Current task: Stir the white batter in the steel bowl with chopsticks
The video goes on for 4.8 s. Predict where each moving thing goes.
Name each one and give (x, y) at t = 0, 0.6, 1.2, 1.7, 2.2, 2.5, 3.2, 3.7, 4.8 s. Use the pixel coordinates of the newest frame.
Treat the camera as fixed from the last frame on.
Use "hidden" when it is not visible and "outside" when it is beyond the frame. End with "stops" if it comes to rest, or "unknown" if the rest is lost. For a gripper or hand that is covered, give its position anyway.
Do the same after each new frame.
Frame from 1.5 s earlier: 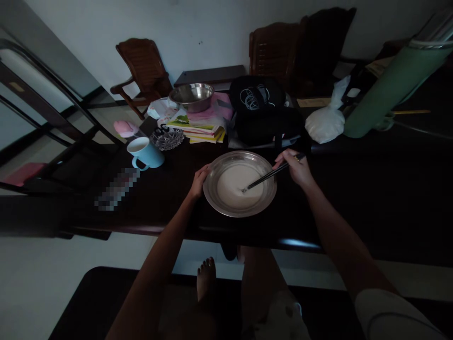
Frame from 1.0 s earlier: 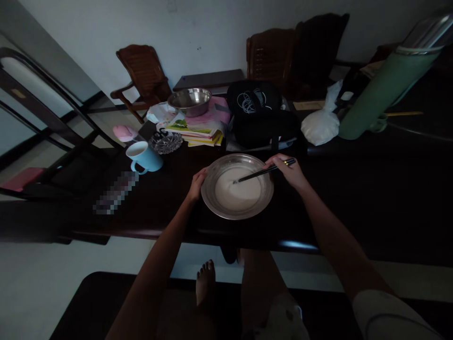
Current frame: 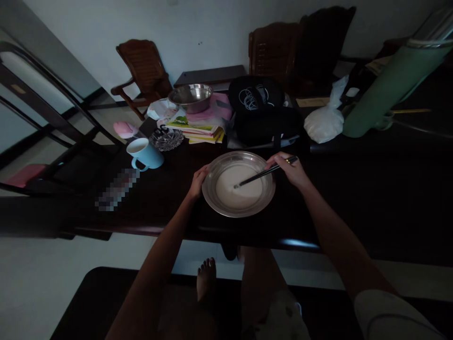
pair of black chopsticks: (265, 173) (273, 173) (275, 167) (270, 174) (271, 167) (268, 168) (268, 167) (276, 171) (270, 173)

